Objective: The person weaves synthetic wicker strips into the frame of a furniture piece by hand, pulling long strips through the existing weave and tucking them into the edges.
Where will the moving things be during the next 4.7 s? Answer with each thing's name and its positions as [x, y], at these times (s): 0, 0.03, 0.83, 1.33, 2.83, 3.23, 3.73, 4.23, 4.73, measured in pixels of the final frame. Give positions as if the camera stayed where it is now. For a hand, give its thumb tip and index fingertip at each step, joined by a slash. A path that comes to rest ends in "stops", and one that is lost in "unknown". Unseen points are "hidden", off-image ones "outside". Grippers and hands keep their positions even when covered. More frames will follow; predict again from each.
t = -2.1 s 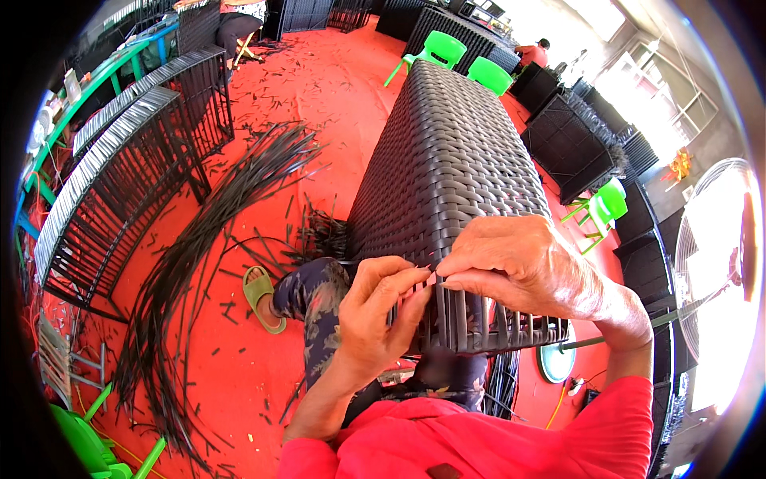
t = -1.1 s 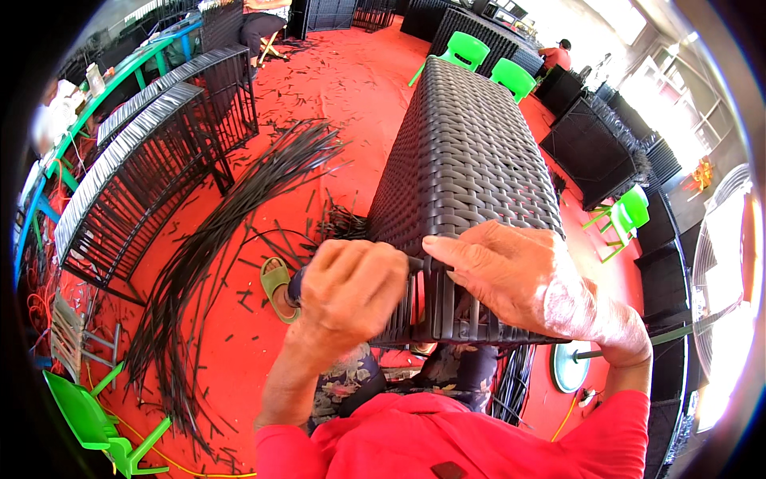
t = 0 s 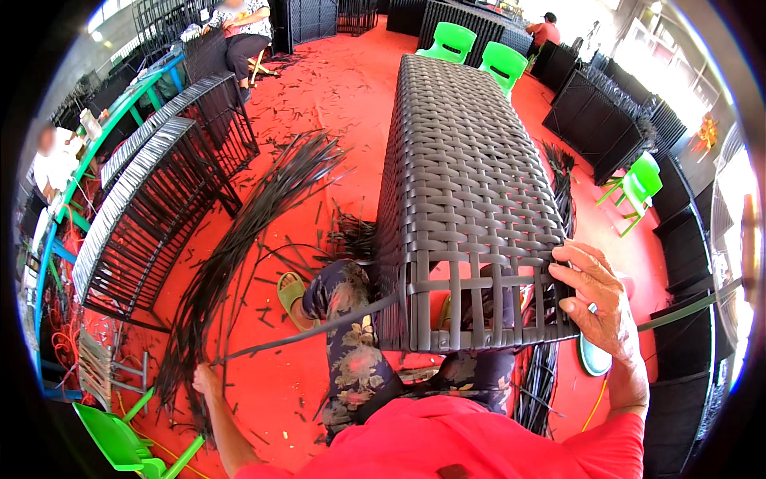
black woven wicker furniture piece: [464, 198] [464, 199] [431, 202] [370, 188] [455, 192] [450, 194] [414, 201] [407, 217] [428, 208]
long black wicker strip: [314, 332] [309, 334] [545, 273] [535, 284] [524, 335] [535, 338] [547, 342] [560, 338] [510, 275]
left hand: [211, 363]/[204, 357] [212, 368]/[204, 361] [293, 256]/[300, 229] [247, 307]/[242, 301] [301, 257]/[301, 242] [304, 271]/[304, 255] [276, 321]/[274, 306] [283, 345]/[280, 329] [288, 303]/[290, 285]
right hand: [561, 302]/[555, 268] [560, 301]/[553, 268] [553, 308]/[546, 284] [548, 319]/[549, 287] [549, 269]/[516, 271] [549, 262]/[528, 289] [551, 258]/[493, 284] [550, 280]/[497, 274] [537, 262]/[511, 276]

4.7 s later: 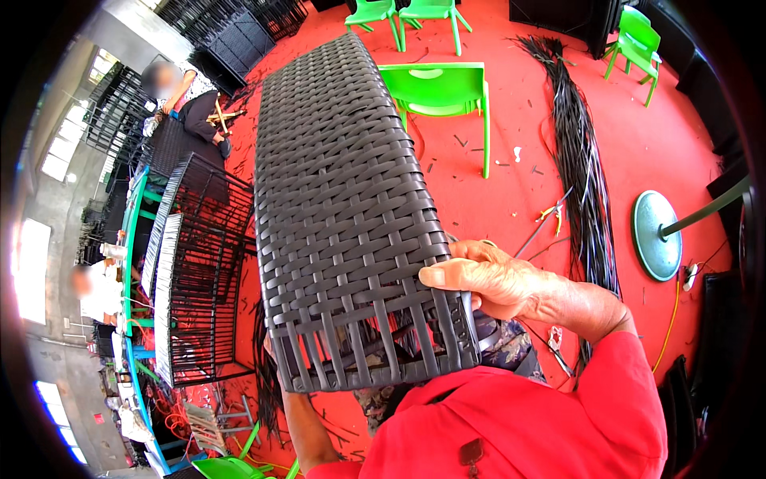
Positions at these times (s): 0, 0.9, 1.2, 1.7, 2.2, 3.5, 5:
black woven wicker furniture piece: [349, 216] [349, 210] [347, 215] [353, 215] [359, 218] [375, 217] [449, 188]
long black wicker strip: [407, 284] [435, 281] [433, 286] [435, 273] [440, 273] [376, 300] [504, 224]
left hand: [296, 330]/[291, 316] [300, 334]/[295, 318] [250, 342]/[236, 322] [333, 308]/[313, 279] [332, 310]/[312, 281] [313, 262]/[314, 237] [468, 251]/[469, 239]
right hand: [421, 267]/[408, 285] [462, 275]/[412, 261] [450, 271]/[412, 251] [455, 256]/[421, 242] [473, 270]/[440, 226] [455, 351]/[421, 285] [539, 329]/[566, 221]

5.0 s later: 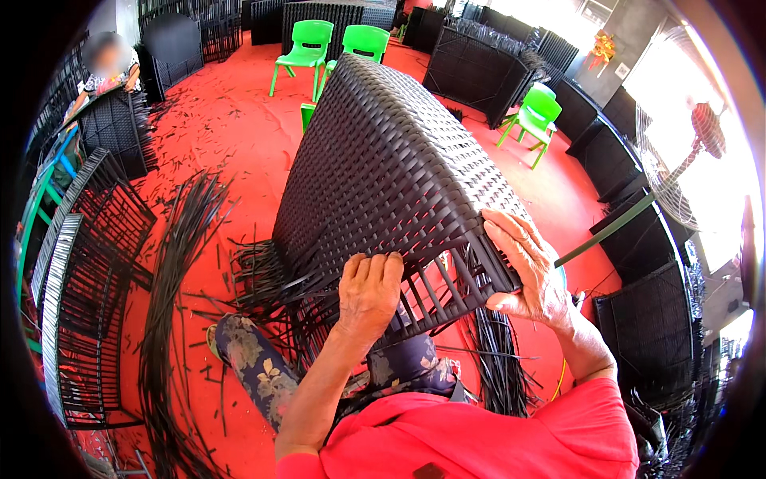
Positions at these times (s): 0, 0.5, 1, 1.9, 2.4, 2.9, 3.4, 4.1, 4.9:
black woven wicker furniture piece: [389, 204] [396, 212] [401, 215] [376, 246] [376, 246] [376, 246] [376, 246] [338, 222] [321, 232]
long black wicker strip: [425, 243] [314, 286] [315, 341] [409, 331] [571, 142] [455, 222] [441, 207] [439, 254] [433, 264]
left hand: [392, 268]/[395, 255] [144, 340]/[141, 323] [134, 393]/[127, 379] [505, 411]/[519, 399] [491, 417]/[515, 397] [410, 285]/[407, 265] [412, 297]/[410, 293] [415, 294]/[423, 295] [382, 289]/[383, 297]
right hand: [480, 311]/[491, 224] [497, 290]/[505, 218] [503, 291]/[513, 218] [486, 357]/[449, 296] outside [497, 214]/[492, 204] [482, 190]/[473, 182] [457, 232]/[462, 218] [456, 251]/[445, 236]

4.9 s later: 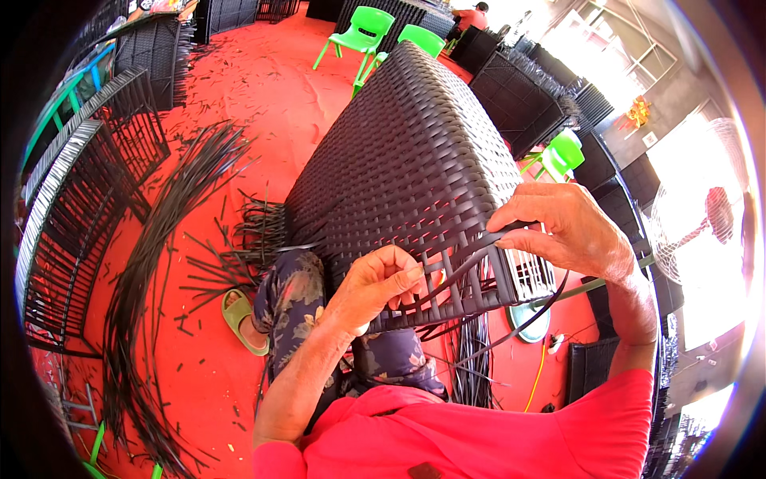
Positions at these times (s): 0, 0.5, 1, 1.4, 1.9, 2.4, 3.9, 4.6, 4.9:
black woven wicker furniture piece: [405, 186] [401, 186] [412, 194] [412, 194] [412, 194] [419, 190] [433, 183] [426, 189] [426, 199]
long black wicker strip: [473, 254] [471, 256] [437, 263] [513, 207] [367, 269] [417, 288] [476, 250] [425, 260] [285, 299]
left hand: [417, 267]/[413, 276] [420, 267]/[414, 276] [129, 357]/[130, 353] [339, 303]/[327, 278] [155, 343]/[152, 334] [359, 289]/[366, 278] [459, 265]/[449, 246] [384, 273]/[391, 257] [195, 322]/[197, 313]
right hand: [509, 241]/[500, 226] [509, 242]/[500, 222] [625, 178]/[624, 160] [553, 210]/[535, 184] [540, 200]/[534, 150] [513, 242]/[504, 223] [531, 287]/[519, 237] [543, 267]/[529, 235] [550, 262]/[534, 235]

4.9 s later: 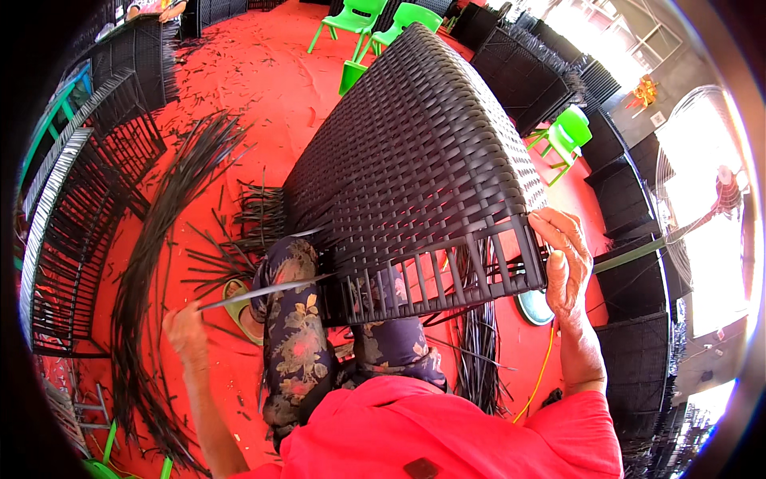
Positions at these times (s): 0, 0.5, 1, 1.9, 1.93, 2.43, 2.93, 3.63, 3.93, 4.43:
black woven wicker furniture piece: [413, 180] [417, 183] [407, 188] [407, 188] [400, 188] [401, 187] [392, 192] [384, 195] stops
long black wicker strip: [281, 287] [265, 313] [490, 295] [509, 296] [509, 295] [503, 326] [510, 347] [504, 353] [507, 366] [507, 368]
left hand: [192, 315]/[195, 306] [121, 336]/[117, 321] [468, 375]/[483, 356] [408, 262]/[410, 250] [410, 260]/[412, 250] [439, 266]/[440, 261] [439, 266]/[439, 248] [409, 260]/[405, 266] [384, 272]/[384, 275] [413, 271]/[422, 272]
right hand: [553, 250]/[535, 218] [552, 239]/[541, 218] [514, 241]/[447, 251] [498, 218]/[496, 213] [497, 223]/[495, 220] [470, 246]/[475, 242] [471, 259]/[466, 247] [458, 252]/[458, 243] [408, 269]/[410, 265] [425, 257]/[430, 255]

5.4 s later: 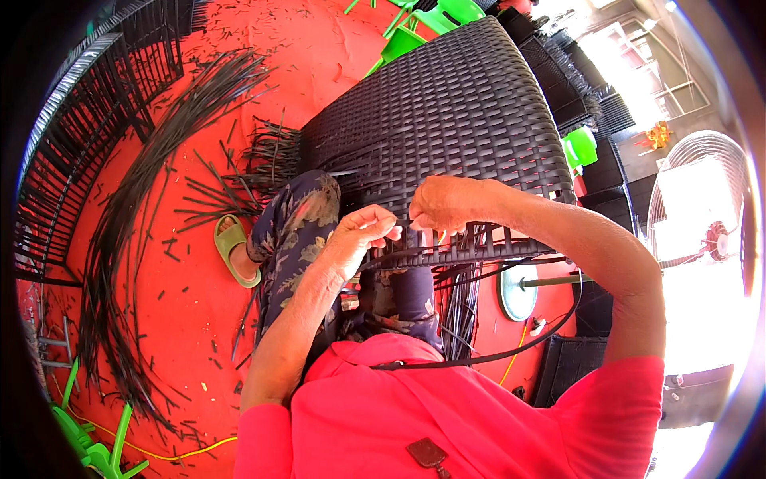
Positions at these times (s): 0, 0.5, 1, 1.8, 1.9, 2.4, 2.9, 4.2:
black woven wicker furniture piece: [445, 144] [444, 146] [440, 148] [434, 153] [433, 152] [437, 157] [452, 163] [470, 157]
long black wicker strip: [517, 350] [515, 350] [514, 348] [499, 345] [499, 345] [497, 346] [481, 339] [366, 257]
left hand: [390, 220]/[392, 226] [407, 225]/[416, 227] [421, 234]/[428, 234] [377, 219]/[384, 227] [384, 226]/[391, 233] [400, 241]/[397, 242] [353, 211]/[350, 215] [345, 267]/[348, 253]
right hand: [421, 225]/[435, 226] [439, 226]/[451, 224] [436, 234]/[450, 227] [403, 230]/[414, 233] [415, 231]/[424, 231] [409, 226]/[416, 220] [594, 239]/[591, 201] [568, 242]/[575, 215]

